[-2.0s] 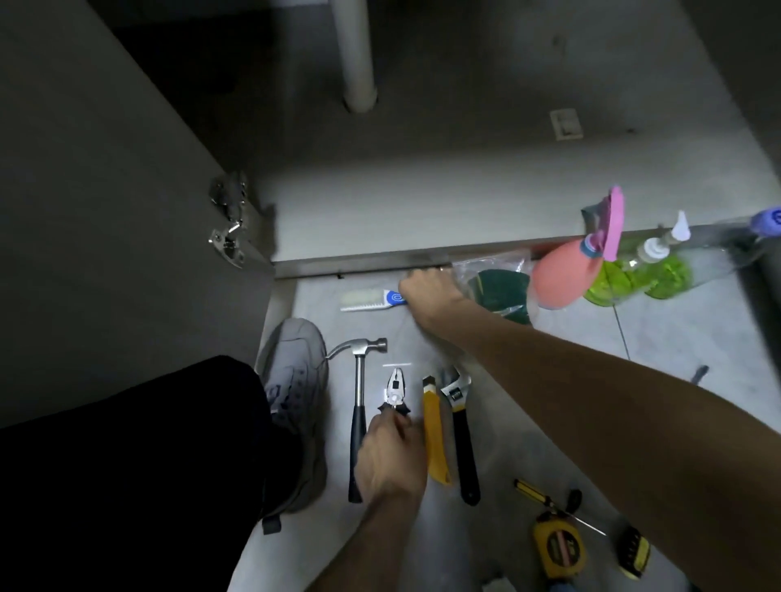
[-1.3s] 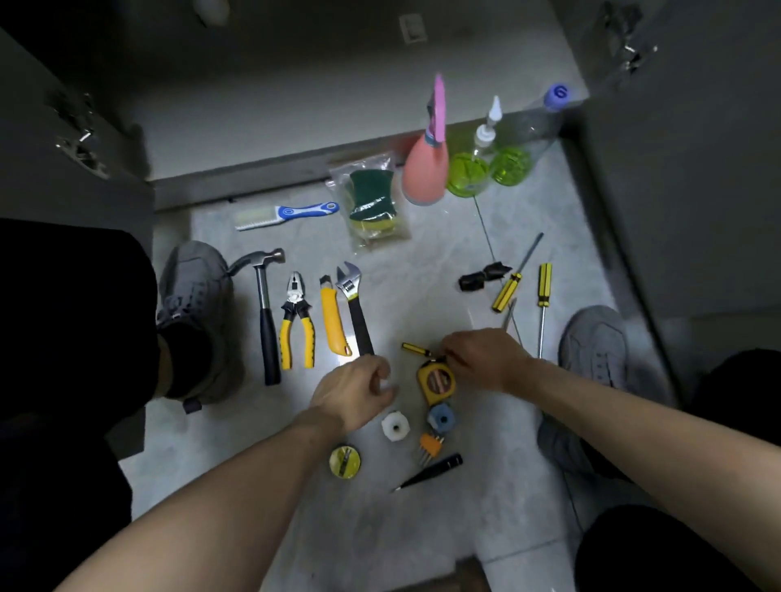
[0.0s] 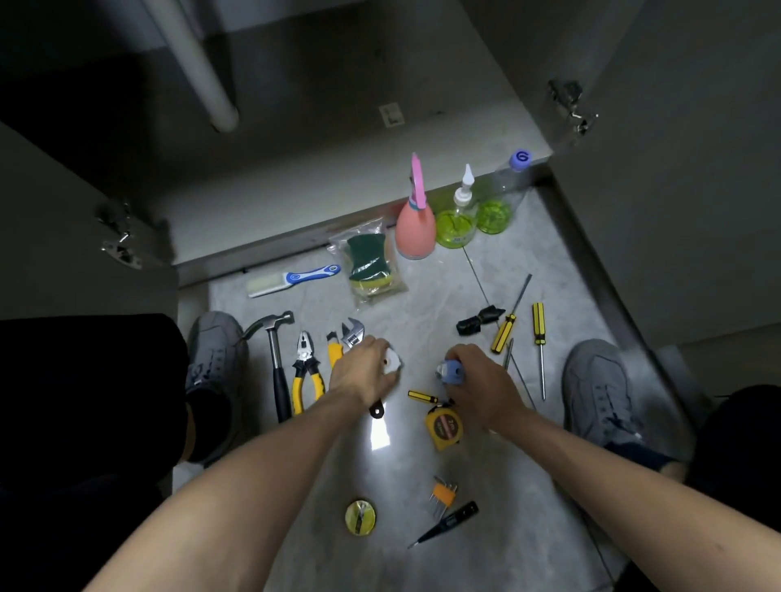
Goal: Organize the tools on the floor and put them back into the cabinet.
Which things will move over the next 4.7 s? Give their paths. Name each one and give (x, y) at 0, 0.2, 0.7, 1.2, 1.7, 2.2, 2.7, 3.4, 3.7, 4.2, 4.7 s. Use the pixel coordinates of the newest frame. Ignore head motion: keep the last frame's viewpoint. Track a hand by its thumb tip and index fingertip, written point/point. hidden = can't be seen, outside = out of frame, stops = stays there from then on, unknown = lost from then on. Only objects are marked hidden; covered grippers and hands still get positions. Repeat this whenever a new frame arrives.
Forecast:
white plastic fitting: (390, 360) (393, 335) (433, 301) (444, 296) stops
blue plastic fitting: (450, 371) (441, 372) (481, 299) (480, 287) stops
yellow tape measure: (444, 427) (444, 427) (444, 427) (444, 427) (444, 427) (458, 447) (432, 428) (375, 457) (373, 466) stops
yellow flathead screwdriver: (510, 319) (510, 319) (510, 319) (510, 319) (510, 319) (510, 319) (511, 319) (423, 359) (394, 371) (401, 366) (390, 368)
black and yellow grip screwdriver: (508, 356) (508, 356) (508, 356) (508, 356) (508, 356) (508, 356) (508, 356) (508, 356) (508, 356) (501, 405) (447, 367)
small yellow screwdriver: (428, 398) (428, 398) (428, 398) (428, 398) (459, 394) (457, 396) (444, 385) (430, 427) stops
left hand: (400, 366)/(390, 354) (399, 341)/(393, 329) (440, 304)/(430, 295) (449, 306)/(444, 285) (451, 411)/(444, 405) (464, 465)/(460, 422) (447, 441)/(431, 401) (381, 452)/(370, 433) (357, 412)/(350, 410) (416, 366)/(395, 369) (396, 378)/(384, 377)
right hand: (450, 382)/(450, 371) (437, 384)/(438, 368) (482, 314)/(479, 294) (485, 298)/(484, 276) (494, 395)/(504, 394) (511, 376)/(515, 382) (495, 334)/(508, 344) (424, 383)/(435, 382) (399, 395)/(410, 396) (489, 398)/(505, 402) (443, 394)/(454, 390)

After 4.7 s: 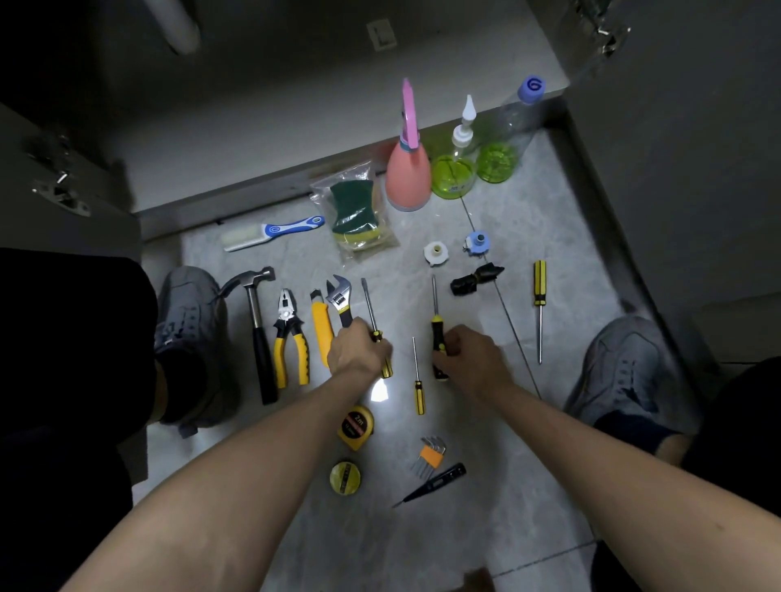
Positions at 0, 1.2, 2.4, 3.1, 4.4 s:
yellow flathead screwdriver: (375, 330) (367, 307) (416, 291) (416, 291) (378, 330)
black and yellow grip screwdriver: (437, 330) (394, 332) (405, 293) (408, 328) (398, 341)
yellow Phillips screwdriver: (539, 303) (539, 303) (466, 313) (413, 334) (413, 334)
small yellow screwdriver: (417, 382) (441, 341) (559, 278) (457, 311) (426, 321)
left hand: (384, 340)/(371, 339) (391, 328)/(384, 334) (466, 323)/(452, 324) (398, 317)/(394, 318) (379, 345)/(369, 342)
right hand: (433, 357)/(446, 353) (446, 367)/(453, 368) (529, 305)/(546, 310) (456, 337)/(465, 339) (435, 334)/(442, 339)

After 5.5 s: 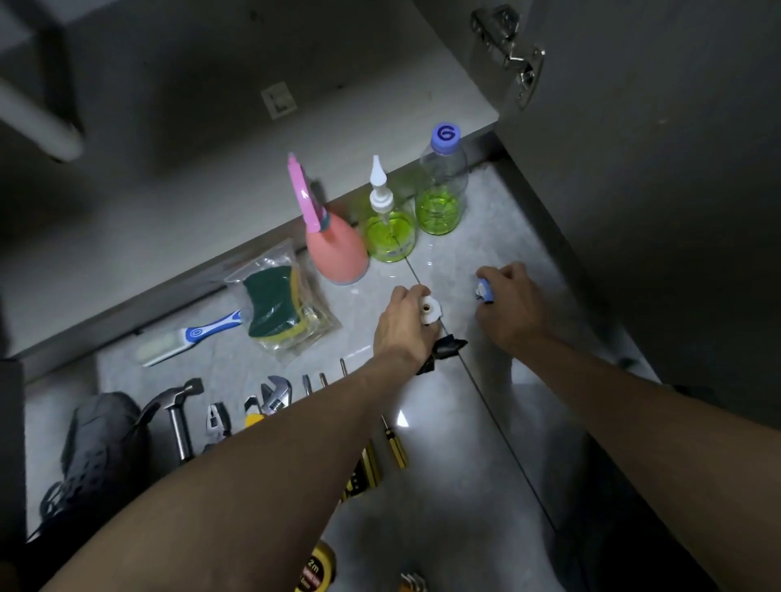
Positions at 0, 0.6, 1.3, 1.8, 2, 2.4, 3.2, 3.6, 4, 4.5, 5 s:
white plastic fitting: (430, 309) (428, 311) (457, 306) stops
black plastic connector: (445, 349) (471, 345) (502, 340) (513, 340) stops
yellow tape measure: (316, 570) (316, 570) (316, 570) (316, 570) (316, 570) (316, 570) (316, 570) (306, 576) outside (467, 441) (441, 438)
yellow-labelled tape roll: outside outside outside outside outside outside (263, 586) (236, 580) (257, 529) (405, 374) (429, 379)
black voltage tester pen: outside outside outside outside outside outside (408, 421) stops
left hand: (437, 320)/(431, 294) (420, 334)/(416, 308) (435, 337)/(426, 319) (327, 575)/(310, 588) outside outside outside/(245, 585) (255, 584)/(215, 575) (282, 526)/(247, 525) (426, 394)/(409, 365) (440, 392)/(424, 356)
right hand: (486, 305)/(480, 281) (473, 357)/(480, 355) (515, 359)/(513, 331) (419, 547)/(443, 538) outside outside (414, 446)/(427, 445) outside/(300, 562) outside/(358, 573) (448, 460)/(481, 438) (430, 460)/(456, 437)

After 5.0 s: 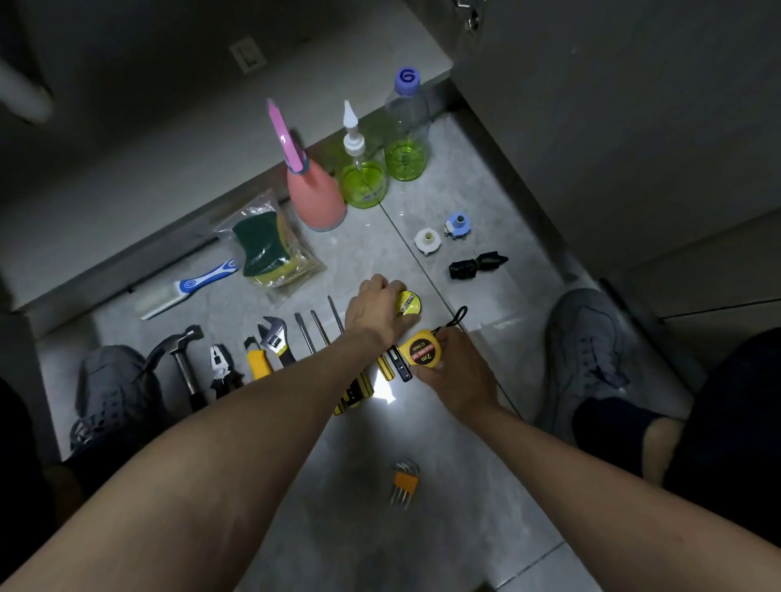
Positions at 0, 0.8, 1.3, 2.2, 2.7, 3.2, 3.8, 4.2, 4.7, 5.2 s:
hex key set in orange holder: (405, 483) (407, 465) (408, 341) (365, 291) stops
pink spray bottle: (314, 188) (314, 188) (314, 188) (314, 188) (314, 188) (315, 187) (257, 103) (238, 72) (245, 66) outside
pump soap bottle: (361, 176) (361, 176) (361, 176) (361, 176) (361, 176) (359, 171) (341, 91) (333, 52) (336, 61) (373, 14)
left hand: (418, 313)/(402, 286) (303, 393)/(310, 393) (297, 366)/(307, 363) (281, 341)/(287, 341) (267, 134)/(258, 130) (300, 149)/(293, 153) (199, 3)/(198, 21) (199, 1)/outside (272, 80)/(224, 41) outside
right hand: (413, 368)/(433, 348) (408, 467)/(400, 450) (417, 339)/(412, 341) (363, 270)/(363, 263) (346, 104)/(338, 104) (354, 126)/(343, 119) outside outside (317, 77)/(333, 11) (355, 16)/outside

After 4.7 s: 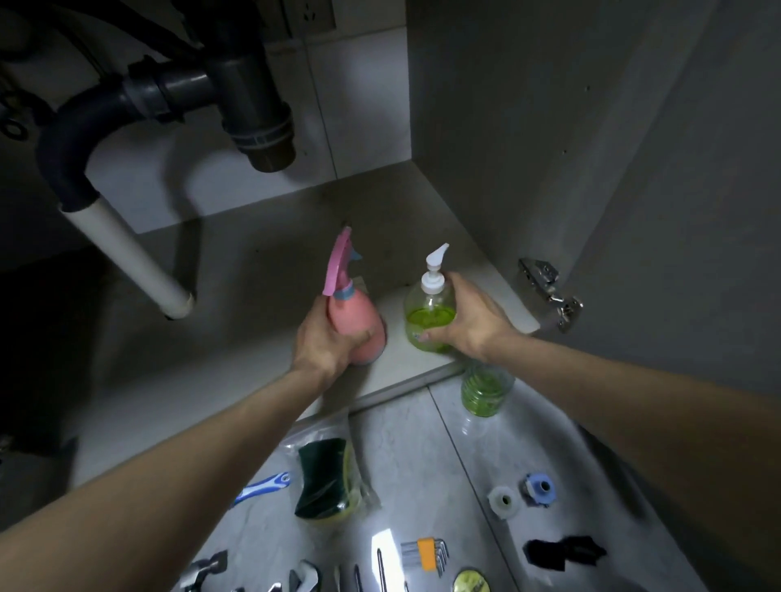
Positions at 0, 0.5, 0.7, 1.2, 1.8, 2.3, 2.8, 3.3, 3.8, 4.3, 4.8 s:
pink spray bottle: (354, 315) (440, 228) (447, 224) stops
pump soap bottle: (431, 314) (467, 277) (472, 271) stops
clear bottle with purple cap: (486, 389) (486, 389) (486, 389) (486, 389) (486, 387) (493, 311) (502, 286) stops
bagged green and yellow sponge: (325, 475) (325, 475) (325, 475) (325, 475) (326, 465) (336, 451) (347, 428) (272, 469) (220, 500) (260, 440) (347, 296)
bagged green and yellow sponge: hidden hidden hidden hidden hidden hidden (341, 509) (341, 509) (326, 472) (390, 387) (421, 303)
left hand: (375, 334)/(343, 298) (450, 245)/(441, 223) (457, 243)/(446, 218) (431, 268)/(423, 244) (354, 488)/(317, 469) (357, 470)/(323, 456) (361, 450)/(328, 428) (288, 483)/(254, 473) (232, 520)/(197, 507) (279, 450)/(251, 421) (354, 303)/(343, 299)
right hand: (416, 339)/(438, 286) (454, 285)/(494, 265) (455, 277)/(496, 261) (451, 291)/(496, 278) (489, 380)/(492, 360) (497, 258)/(521, 255) (492, 246)/(514, 231) (353, 401)/(343, 399) (320, 515)/(355, 440) (393, 420)/(404, 372) (425, 310)/(433, 310)

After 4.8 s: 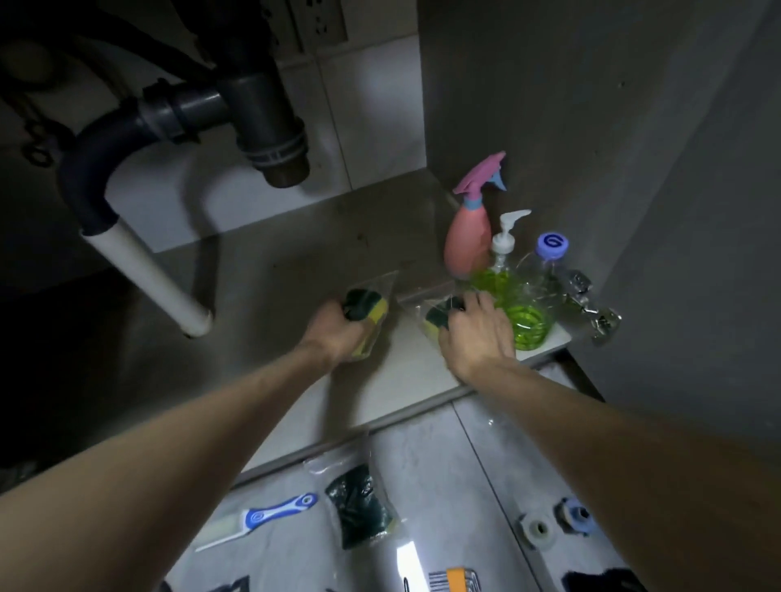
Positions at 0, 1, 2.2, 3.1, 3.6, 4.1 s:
claw hammer: hidden hidden outside outside (177, 547) (164, 435)
bagged green and yellow sponge: (365, 311) (411, 269) (414, 254) stops
bagged green and yellow sponge: (443, 317) (444, 319) (463, 316) stops
bagged green and yellow sponge: (358, 503) (358, 503) (353, 487) (363, 473) (422, 288) (450, 277)
left hand: (373, 319)/(361, 314) (428, 292)/(422, 285) outside outside (264, 474)/(258, 483) (235, 406)/(232, 413)
right hand: (447, 325)/(455, 323) (450, 345)/(455, 309) (325, 541)/(359, 482) (345, 533)/(354, 481) (414, 323)/(429, 292) (349, 309)/(357, 299)

